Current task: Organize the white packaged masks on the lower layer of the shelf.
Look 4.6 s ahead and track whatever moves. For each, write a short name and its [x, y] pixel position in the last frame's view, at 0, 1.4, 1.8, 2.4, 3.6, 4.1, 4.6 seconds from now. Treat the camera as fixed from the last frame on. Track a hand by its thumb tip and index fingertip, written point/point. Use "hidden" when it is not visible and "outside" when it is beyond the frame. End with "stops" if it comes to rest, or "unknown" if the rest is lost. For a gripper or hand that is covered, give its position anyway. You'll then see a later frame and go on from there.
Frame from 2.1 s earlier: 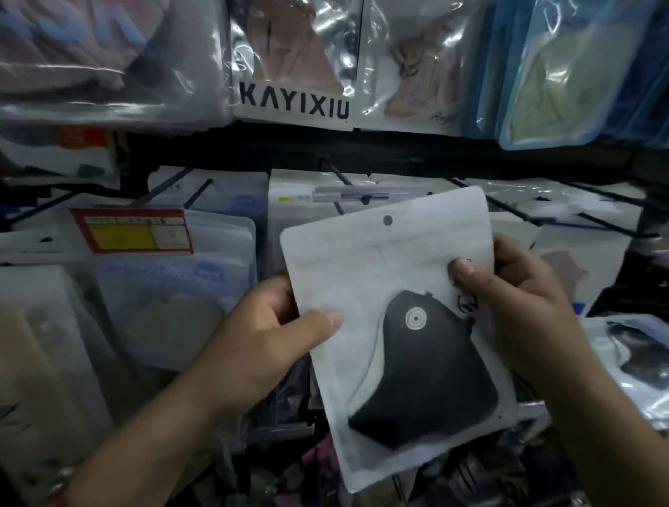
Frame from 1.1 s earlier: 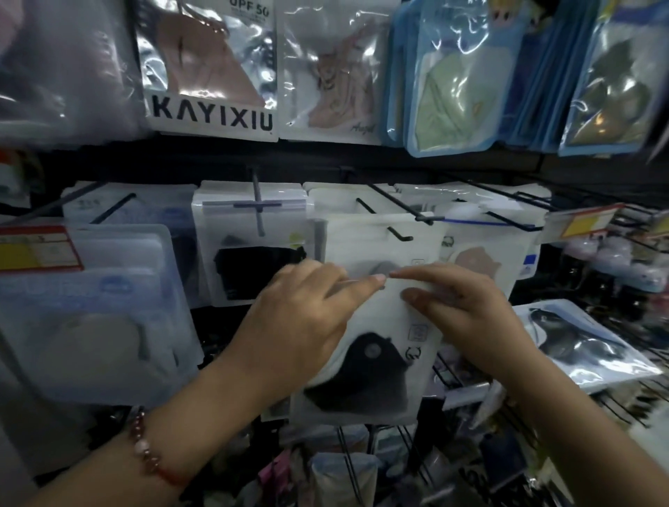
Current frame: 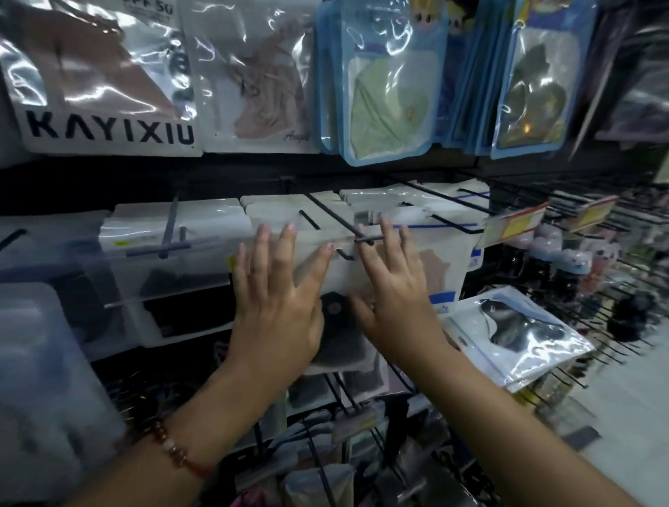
blue-striped packet with pink mask: [437, 261] [437, 261] [437, 261] [432, 273] [526, 334] [551, 362] [658, 348]
blue-striped packet with black mask: hidden hidden hidden hidden [471, 361] [475, 319] [594, 346]
left hand: [310, 298]/[321, 240] [447, 332]/[431, 295] [447, 318]/[429, 286] [434, 318]/[419, 279] [508, 329]/[503, 303] [522, 345]/[518, 331] [618, 282]/[574, 256]
right hand: [354, 292]/[361, 233] [484, 314]/[478, 267] [473, 292]/[470, 258] [460, 271]/[460, 271] [538, 308]/[530, 302] [587, 311]/[586, 279] outside/[660, 284]

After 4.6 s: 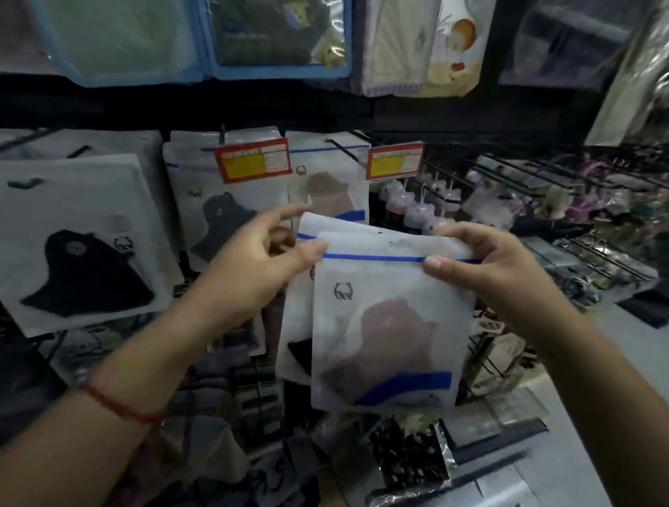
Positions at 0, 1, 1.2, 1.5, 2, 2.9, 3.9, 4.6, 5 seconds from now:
blue-striped packet with pink mask: [389, 324] [437, 268] [438, 274] [393, 294] [414, 275] [405, 275] [412, 273] [403, 256] [384, 233]
blue-striped packet with black mask: [299, 314] [377, 274] [377, 253] [357, 229] [354, 230] [377, 193] [372, 199] [364, 162] hidden
red and yellow price tag: [395, 161] [395, 161] [395, 161] [395, 161] [391, 143] [384, 133] stops
left hand: [328, 238]/[319, 209] [409, 215]/[360, 213] [365, 197]/[346, 191] [340, 195]/[340, 189] [356, 193]/[360, 166] [369, 171]/[369, 156] [342, 186]/[352, 166] [394, 195]/[396, 178] [374, 178]/[374, 164]
right hand: [426, 262]/[422, 250] [468, 208]/[466, 203] [464, 210]/[463, 209] [402, 241]/[394, 232] [434, 214]/[435, 218] [414, 207]/[419, 212] [415, 207]/[418, 212] [411, 202]/[398, 178] [411, 195]/[395, 153]

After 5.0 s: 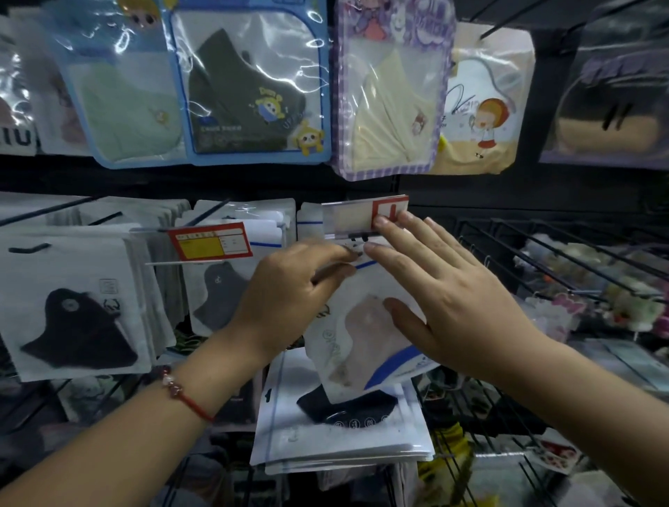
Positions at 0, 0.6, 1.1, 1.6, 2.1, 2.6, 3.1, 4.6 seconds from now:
blue-striped packet with pink mask: [366, 329] [358, 316] [368, 315] [365, 311] [347, 301] stops
blue-striped packet with dark gray mask: [225, 287] [225, 287] [225, 287] [225, 287] [225, 287] [225, 287] [216, 293] [156, 469]
red and yellow price tag: [366, 216] [368, 217] [369, 217] [371, 221] [371, 251] stops
left hand: [349, 267]/[352, 250] [347, 267]/[349, 246] [360, 315]/[364, 264] [363, 315]/[363, 268] [276, 344]/[272, 302] [216, 352]/[214, 308] [194, 369]/[199, 322] [177, 440]/[195, 415]
right hand: [387, 292]/[374, 241] [394, 296]/[377, 248] [386, 303]/[371, 250] [375, 317]/[365, 269] [288, 366]/[282, 324] [256, 331]/[272, 281] [254, 307]/[262, 310] [235, 413]/[264, 351]

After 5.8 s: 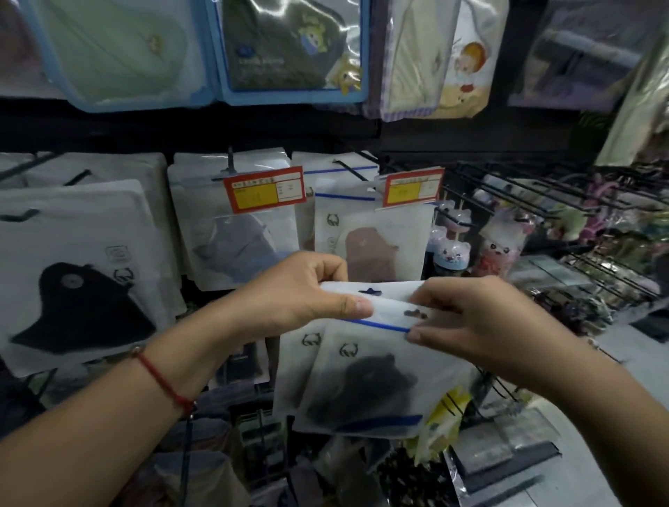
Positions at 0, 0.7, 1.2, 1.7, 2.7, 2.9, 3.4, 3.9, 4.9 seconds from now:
blue-striped packet with dark gray mask: [382, 371] [398, 332] [388, 329] [436, 312] [446, 305] [448, 312] [455, 300] [433, 301] [413, 251]
blue-striped packet with pink mask: [303, 355] [299, 344] [299, 342] [341, 315] [385, 225] [384, 230] [387, 230] [390, 216] [390, 216]
red and yellow price tag: [411, 187] [411, 187] [412, 187] [415, 162] [408, 159] stops
left hand: [376, 308]/[338, 303] [317, 283]/[313, 284] [311, 271]/[323, 245] [355, 240]/[366, 213] [375, 201]/[378, 182] [364, 206]/[367, 184] [355, 237]/[359, 202] [419, 250]/[399, 244] [386, 208]/[390, 180]
right hand: [406, 336]/[412, 321] [418, 274]/[416, 275] [398, 269]/[401, 270] [429, 244]/[435, 247] [435, 241]/[434, 247] [433, 243]/[432, 249] [432, 244]/[435, 251] [426, 244]/[424, 247] [426, 233]/[416, 174]

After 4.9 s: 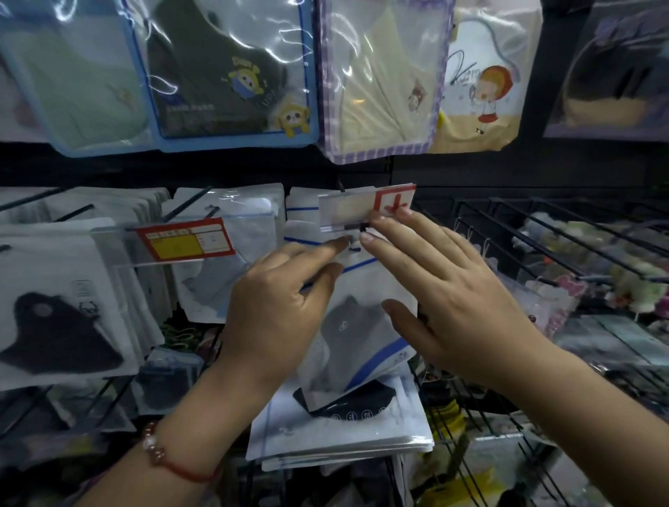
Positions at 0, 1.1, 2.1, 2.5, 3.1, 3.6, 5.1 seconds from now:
blue-striped packet with dark gray mask: [353, 324] [365, 342] [343, 297] stops
glossy pale-blue-striped packet with black mask: [340, 413] [340, 413] [340, 413] [340, 413] [361, 411] [352, 419] [136, 479]
red and yellow price tag: [367, 206] [364, 209] [366, 243] stops
left hand: [335, 265]/[343, 231] [338, 249]/[347, 228] [334, 438]/[333, 406] [358, 442]/[352, 405] [353, 432]/[349, 414] [334, 435]/[344, 430] [224, 460]/[231, 424]
right hand: [388, 297]/[371, 227] [376, 310]/[360, 249] [393, 431]/[388, 379] [426, 448]/[424, 408] [426, 434]/[422, 409] [422, 436]/[419, 412] outside/[362, 491]

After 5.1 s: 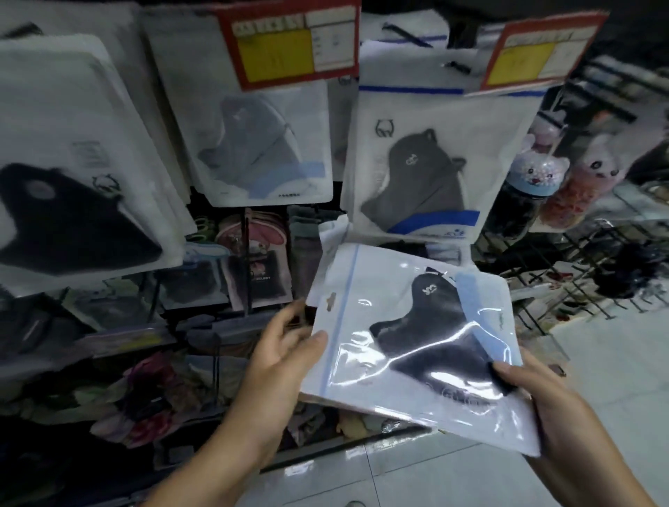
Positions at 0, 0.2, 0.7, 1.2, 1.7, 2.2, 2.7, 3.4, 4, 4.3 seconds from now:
glossy pale-blue-striped packet with black mask: [420, 345] [376, 349] [250, 324] [210, 368] [249, 321] [273, 284] [280, 248] [299, 247] [312, 247] [301, 265]
glossy pale-blue-striped packet with light mask: [329, 246] [322, 231] [178, 225] [178, 209] [179, 185] [147, 178] [231, 129] [262, 134] [272, 136] [250, 152]
red and yellow price tag: [293, 44] [293, 44] [293, 44] [293, 44] [293, 44] [309, 11] outside outside outside [307, 34]
left hand: [328, 331]/[315, 300] [291, 330]/[306, 321] [162, 304]/[174, 299] [164, 286]/[142, 287] [152, 183]/[163, 232] [82, 161]/[123, 181] [195, 106]/[191, 74] [233, 61]/[234, 32] [220, 76]/[225, 54] [172, 110]/[188, 97]
right hand: [489, 370]/[463, 338] [449, 386]/[432, 347] [318, 349]/[394, 279] [206, 279]/[185, 212] [267, 224]/[282, 217] [309, 194]/[329, 191] [311, 168]/[329, 162] [317, 174]/[338, 172] [328, 188]/[344, 183] [330, 190]/[342, 178]

